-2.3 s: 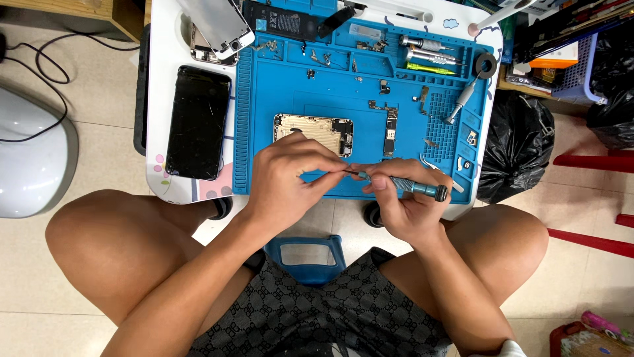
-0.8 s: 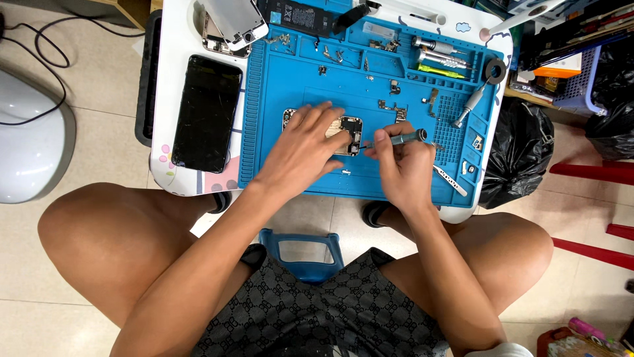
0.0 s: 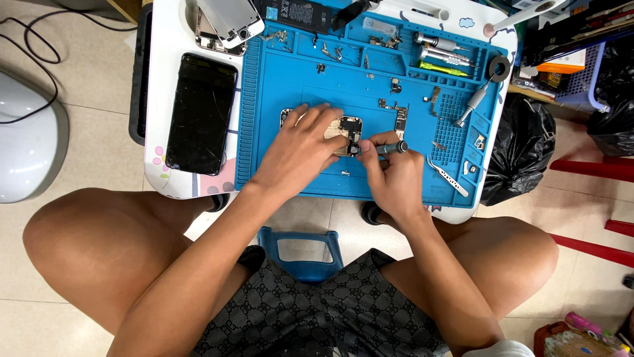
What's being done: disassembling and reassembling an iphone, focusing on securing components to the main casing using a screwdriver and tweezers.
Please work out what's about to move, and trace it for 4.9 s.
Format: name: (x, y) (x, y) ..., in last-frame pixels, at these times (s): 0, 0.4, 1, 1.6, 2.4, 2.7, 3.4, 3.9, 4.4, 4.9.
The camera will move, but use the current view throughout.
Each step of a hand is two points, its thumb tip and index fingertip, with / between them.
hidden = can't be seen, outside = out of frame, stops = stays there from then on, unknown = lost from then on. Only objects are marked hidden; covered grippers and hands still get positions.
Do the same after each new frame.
teal metal precision screwdriver: (382, 149) (381, 150) (380, 151) (377, 152) (376, 153) (376, 153) (374, 155) (375, 155) (373, 154) (370, 155)
right hand: (366, 141)/(367, 150) (364, 143)/(365, 151) (365, 145)/(364, 151) (361, 144)/(361, 151) (359, 148)/(361, 151) (357, 148)/(361, 151) (356, 152)/(358, 153) (355, 155)/(380, 135) (363, 147)/(361, 144) (366, 150)/(370, 155)

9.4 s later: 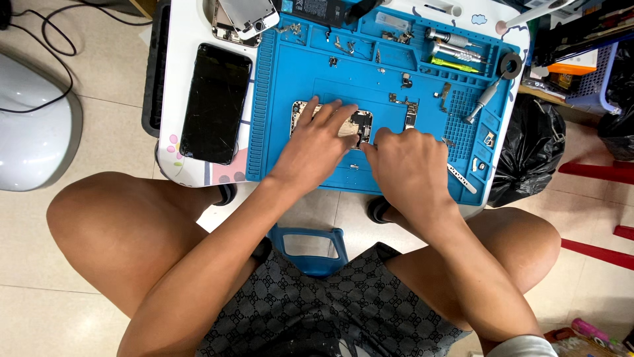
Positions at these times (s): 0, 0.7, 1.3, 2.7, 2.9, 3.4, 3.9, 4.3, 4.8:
teal metal precision screwdriver: (374, 146) (376, 147) (384, 145) (422, 132) (421, 132) (419, 133) (421, 134) stops
left hand: (344, 150)/(354, 143) (342, 149)/(355, 139) (343, 148)/(356, 140) (342, 149)/(353, 140) (342, 149)/(353, 140) (342, 149)/(353, 139) (344, 148)/(355, 141) (343, 151)/(354, 141) (319, 133)/(319, 132)
right hand: (375, 149)/(385, 147) (377, 153)/(383, 146) (378, 146)/(391, 142) (409, 128)/(415, 123) (406, 129)/(412, 124) (405, 131)/(412, 124) (406, 132)/(410, 123) (409, 132)/(414, 123) (411, 132)/(416, 125)

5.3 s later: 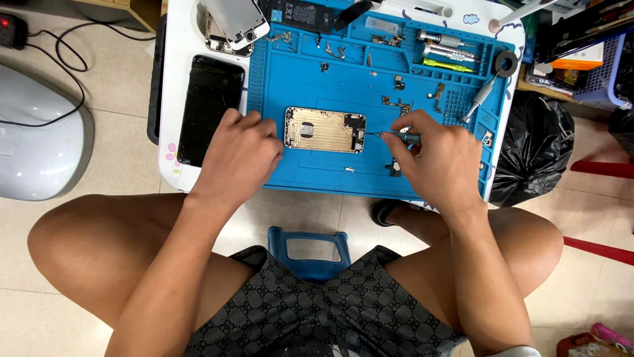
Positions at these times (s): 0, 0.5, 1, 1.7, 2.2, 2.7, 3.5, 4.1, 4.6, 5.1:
teal metal precision screwdriver: (405, 137) (408, 138) (409, 135) (433, 124) (434, 143) stops
left hand: (275, 151)/(271, 154) (272, 148)/(271, 149) (273, 142)/(275, 143) (365, 132)/(373, 138) (365, 133)/(370, 140) (369, 139)/(374, 144) stops
right hand: (393, 136)/(397, 129) (394, 137)/(399, 128) (395, 132)/(397, 126) (472, 125)/(434, 118) (436, 136)/(434, 135) (437, 138)/(435, 139) (422, 140)/(426, 142) (432, 135)/(428, 141) (429, 134)/(426, 140) (433, 131)/(428, 138)

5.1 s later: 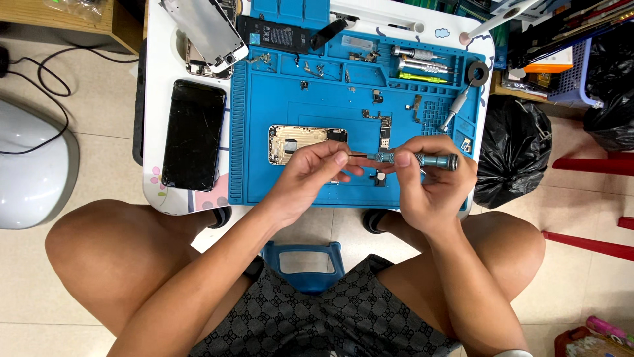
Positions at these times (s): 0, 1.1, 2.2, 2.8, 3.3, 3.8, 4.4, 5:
teal metal precision screwdriver: (406, 159) (404, 144) (371, 144) (367, 142) (362, 142) (352, 139) stops
left hand: (347, 155)/(353, 158) (332, 162)/(328, 150) (327, 165)/(328, 158) (326, 165)/(329, 158) (326, 165)/(327, 158) (325, 167)/(329, 158) stops
right hand: (405, 147)/(402, 153) (396, 136)/(394, 140) (359, 138)/(360, 140) (354, 137)/(356, 139) (344, 135)/(350, 138) (341, 134)/(345, 134) (350, 137)/(356, 138) (352, 143)/(354, 137)

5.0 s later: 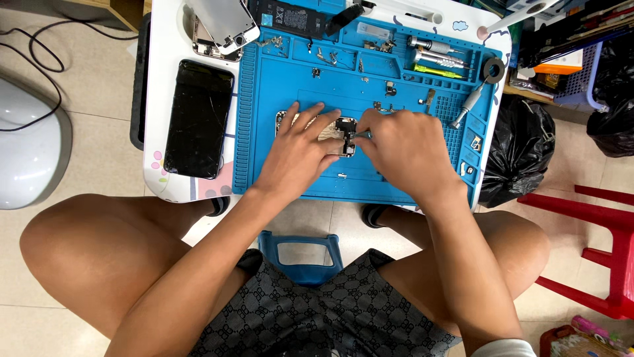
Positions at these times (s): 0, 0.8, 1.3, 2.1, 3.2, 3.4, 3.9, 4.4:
teal metal precision screwdriver: (366, 135) (363, 137) (366, 137) (359, 135) (358, 136) (358, 135) (409, 140) (453, 138)
right hand: (365, 134)/(368, 129) (365, 137)/(367, 132) (360, 135)/(377, 137) (359, 133)/(368, 129) (362, 138)/(361, 132) (360, 137)/(361, 131) (393, 139)/(399, 135) (444, 133)/(445, 135)

